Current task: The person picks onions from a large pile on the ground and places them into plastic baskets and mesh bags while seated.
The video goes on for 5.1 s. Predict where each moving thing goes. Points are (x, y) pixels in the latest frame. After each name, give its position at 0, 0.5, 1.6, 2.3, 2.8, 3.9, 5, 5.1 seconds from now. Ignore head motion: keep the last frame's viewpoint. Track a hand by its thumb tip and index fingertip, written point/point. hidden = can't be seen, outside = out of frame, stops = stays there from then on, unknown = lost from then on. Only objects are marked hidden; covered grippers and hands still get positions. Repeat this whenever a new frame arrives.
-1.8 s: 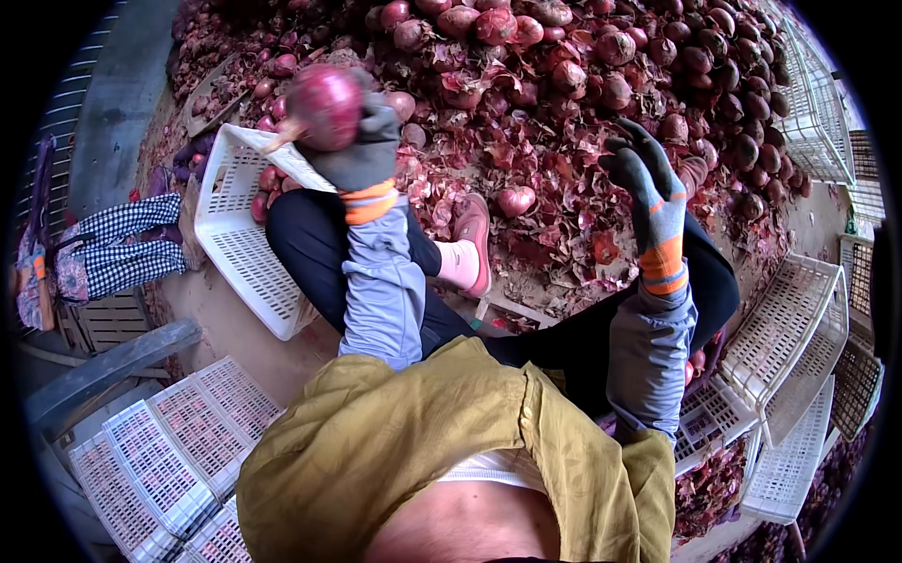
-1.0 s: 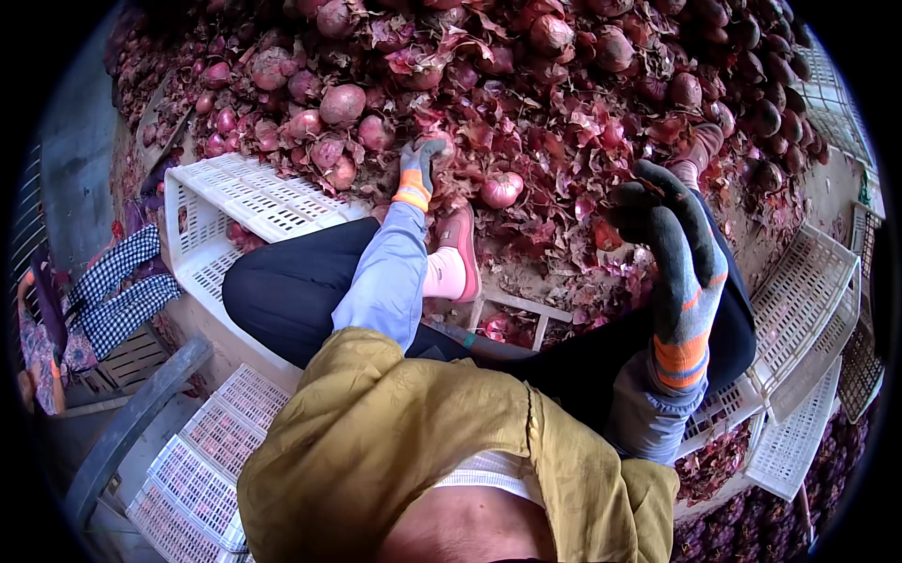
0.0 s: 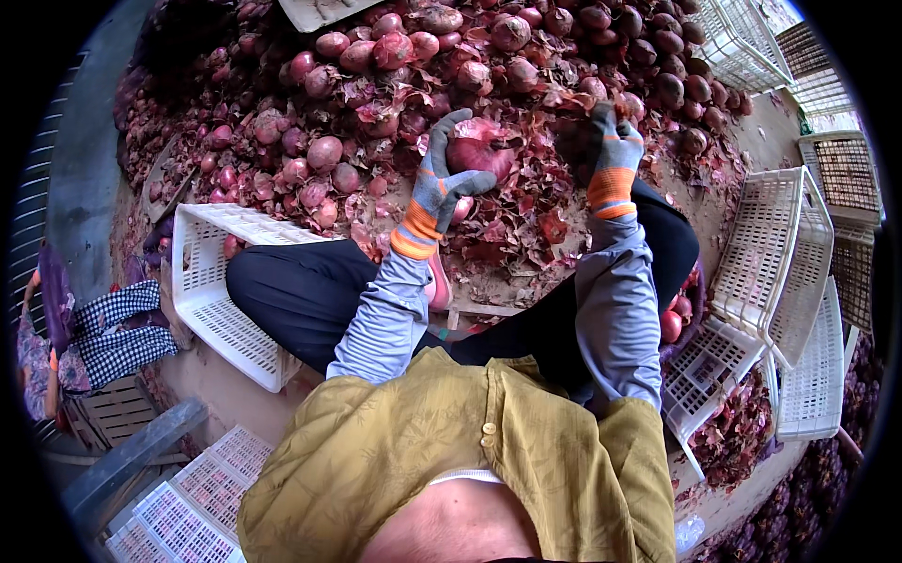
bunch of dry onion skins: hidden hidden (520, 193) (553, 230) (529, 227) (535, 226) (509, 201) (511, 194)
left hand: (498, 185)/(469, 115) (505, 191)/(481, 120) (376, 198)/(355, 198) (543, 229)/(539, 210) (513, 223)/(498, 213) (541, 198)/(530, 177) (495, 198)/(477, 194) (490, 184)/(473, 179)
right hand: (594, 106)/(579, 114) (567, 114)/(563, 108) (551, 188)/(574, 208) (561, 223)/(570, 227) (535, 239)/(543, 258) (548, 244)/(529, 247) (512, 217)/(530, 239) (512, 211)/(523, 231)

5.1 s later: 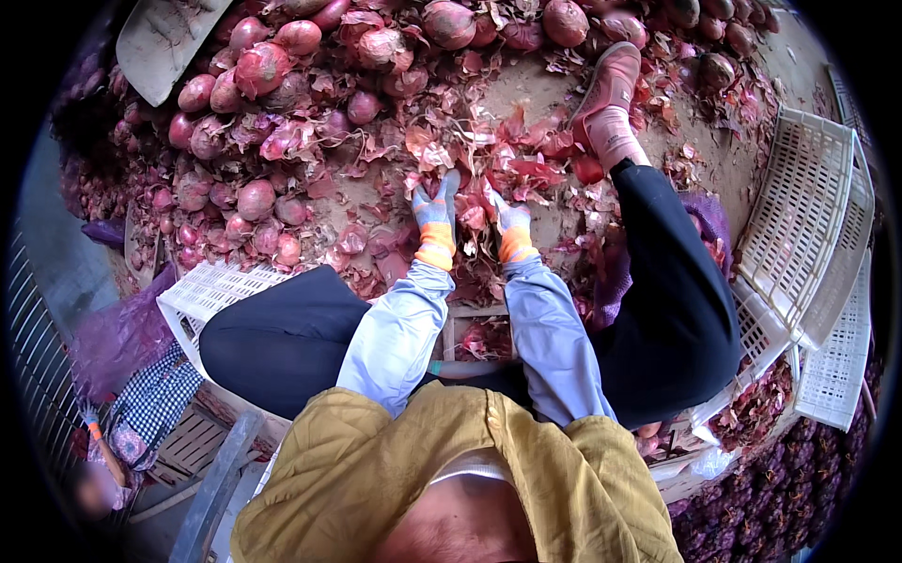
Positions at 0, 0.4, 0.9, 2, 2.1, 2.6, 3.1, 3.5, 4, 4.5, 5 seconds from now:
bunch of dry onion skins: (476, 166) (536, 26) (789, 435) (748, 416) stops
large red onion: (255, 198) (255, 198) (255, 198) (255, 198) (255, 198) (255, 198) (289, 206) (198, 237) (180, 356) (213, 369) (209, 355)
red onion: hidden hidden hidden hidden hidden hidden hidden (293, 265) (293, 265) (293, 265) (279, 233)
left hand: (442, 177)/(423, 172) (527, 56)/(506, 46) (785, 452)/(809, 438) (184, 249)/(183, 229) (215, 248)/(214, 237) (254, 227)/(248, 220) (285, 192)/(280, 185) (168, 250)/(196, 194) (169, 337)/(135, 260) (231, 275)/(239, 249) (284, 214)/(296, 189)
right hand: (481, 192)/(503, 203) (535, 130)/(573, 105) (759, 408)/(760, 420) (774, 373)/(766, 370) (775, 351)/(788, 330) (322, 235)/(284, 148) (254, 253)/(233, 209) (248, 250)/(235, 185) (189, 208)/(201, 209) (348, 197)/(349, 143) (305, 239)/(294, 193)

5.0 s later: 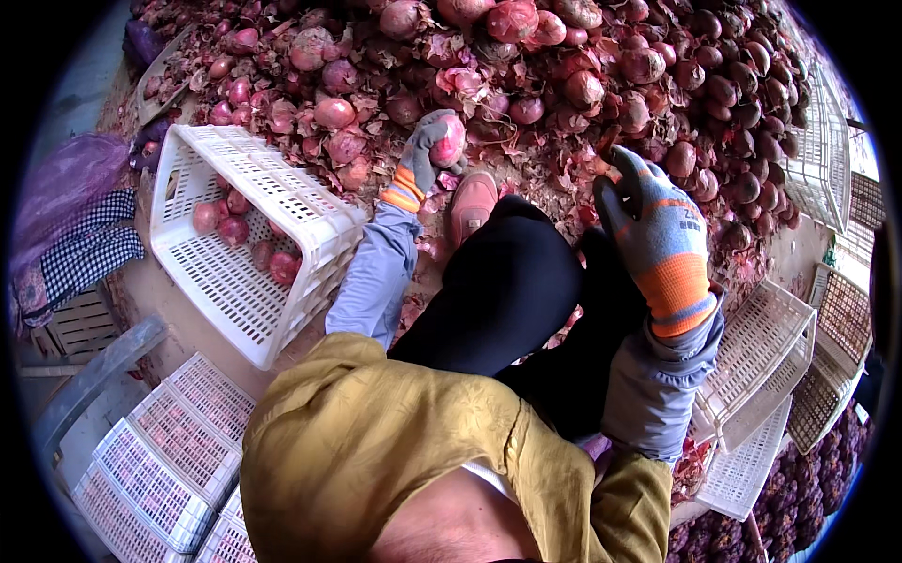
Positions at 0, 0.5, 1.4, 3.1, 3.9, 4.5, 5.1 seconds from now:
red onion: (445, 139) (209, 182) hidden hidden hidden hidden hidden
red onion: (334, 113) (334, 113) (460, 132) hidden hidden hidden hidden
large red onion: hidden hidden hidden (514, 139) (570, 94) (573, 41) (650, 79)
left hand: (440, 127)/(452, 118) (227, 154)/(239, 120) (439, 118)/(457, 116) (477, 147)/(474, 120) (567, 67)/(573, 45) (569, 18)/(598, 3) (569, 33)/(585, 7)
right hand: (604, 185)/(617, 153) (596, 181)/(609, 150) (583, 197)/(592, 155) (627, 217)/(639, 180) (598, 172)/(659, 118) (685, 143)/(677, 109) (750, 166)/(720, 111)

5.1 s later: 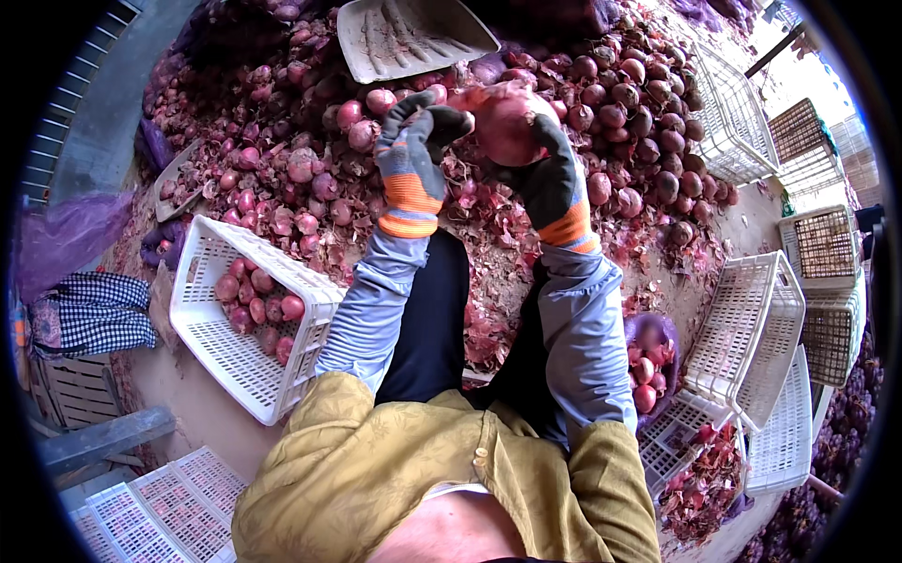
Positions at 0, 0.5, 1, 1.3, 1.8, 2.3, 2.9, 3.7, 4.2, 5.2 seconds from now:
large red onion: (513, 125) (467, 137) (402, 150) (240, 267) hidden hidden hidden hidden hidden hidden
large purple onion: hidden hidden hidden (554, 187) (531, 144) (566, 140) (559, 155) (413, 170) (615, 199) (592, 497)
left hand: (427, 113)/(431, 97) (458, 149)/(443, 118) (357, 173)/(365, 139) (225, 279)/(223, 259) (353, 172)/(349, 164) (358, 209)/(331, 214) (327, 220)/(361, 210) (366, 177)/(382, 147) (445, 149)/(463, 116) (437, 141)/(454, 128)
right hand: (548, 127)/(531, 113) (504, 133)/(498, 135) (512, 181)/(522, 171) (544, 197)/(554, 176) (546, 114)/(533, 112) (556, 117)/(544, 127) (550, 136)/(539, 127) (471, 149)/(448, 141) (632, 203)/(635, 186) (604, 492)/(608, 497)

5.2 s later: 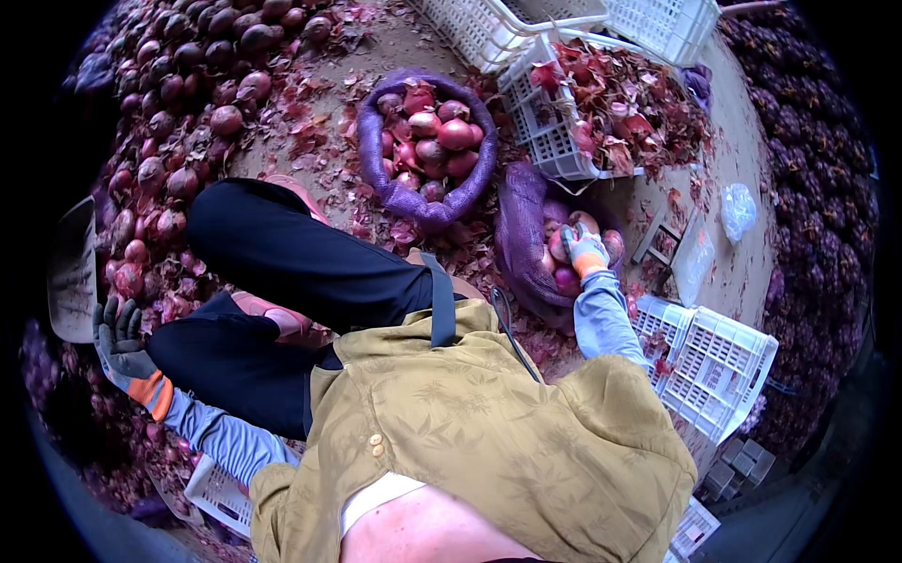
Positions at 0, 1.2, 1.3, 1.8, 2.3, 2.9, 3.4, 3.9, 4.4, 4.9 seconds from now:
onion with papery skin: hidden hidden (232, 319) (121, 324) (135, 231) (122, 271) (124, 265) (97, 314) (98, 337) (108, 258)
large red onion: hidden hidden hidden (153, 383) (204, 333) (201, 344) (212, 483) (146, 386) (101, 329) (93, 232)
left hand: (100, 332)/(101, 304) (249, 314)/(230, 310) (250, 307)/(230, 308) (123, 332)/(131, 296) (199, 326)/(191, 341) (181, 369)/(183, 337) (197, 493)/(183, 466) (125, 427)/(114, 392) (88, 366)/(77, 343) (76, 258)/(58, 236)
right hand: (566, 229)/(579, 224) (408, 141)/(422, 115) (353, 131)/(356, 108) (123, 305)/(110, 265) (130, 252)/(116, 216) (124, 277)/(112, 248) (119, 267)/(113, 233) (91, 269)/(92, 284) (131, 314)/(92, 292) (150, 268)/(104, 236)

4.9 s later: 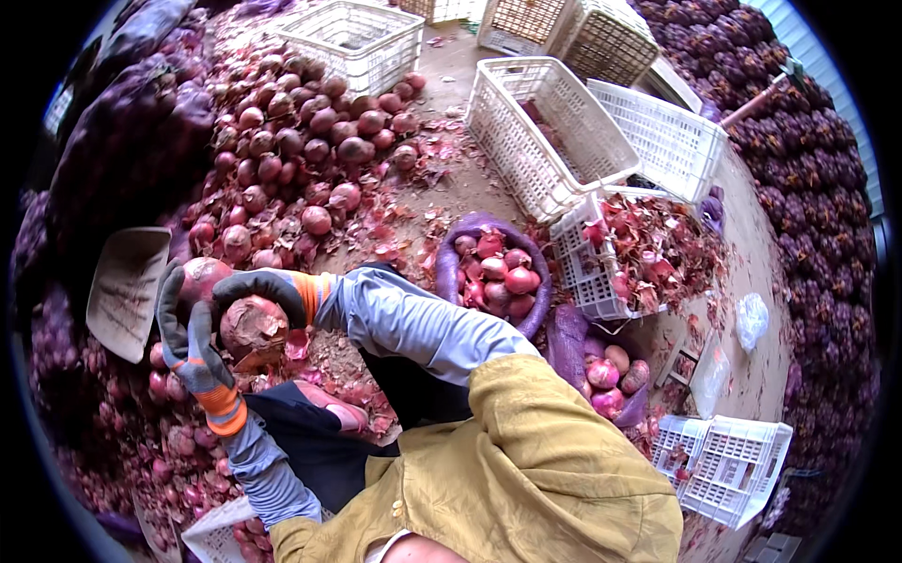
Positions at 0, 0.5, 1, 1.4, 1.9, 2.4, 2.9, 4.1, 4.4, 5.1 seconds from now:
onion with papery skin: (254, 327) (485, 245) (567, 357) (583, 345) (692, 349) hidden hidden hidden hidden hidden
large red onion: (203, 286) (489, 186) (582, 325) (601, 311) (714, 330) hidden hidden hidden hidden hidden
bunch of dry onion skins: hidden hidden hidden hidden hidden hidden (294, 388) (294, 388) (319, 350) (292, 291)
left hand: (197, 306)/(175, 273) (238, 283)/(239, 268) (269, 251)/(275, 239) (260, 265)/(267, 251) (249, 266)/(257, 253) (176, 318)/(182, 295) (269, 445)/(263, 444) (286, 445)/(273, 447) (298, 406)/(291, 414) (268, 303)/(282, 288)
right hand: (263, 345)/(222, 297) (515, 204)/(474, 198) (595, 339)/(577, 329) (617, 329)/(604, 318) (718, 347)/(713, 330) (759, 336)/(753, 319) (283, 213)/(280, 201) (361, 254)/(365, 247) (312, 288)/(331, 268) (294, 315)/(291, 292)

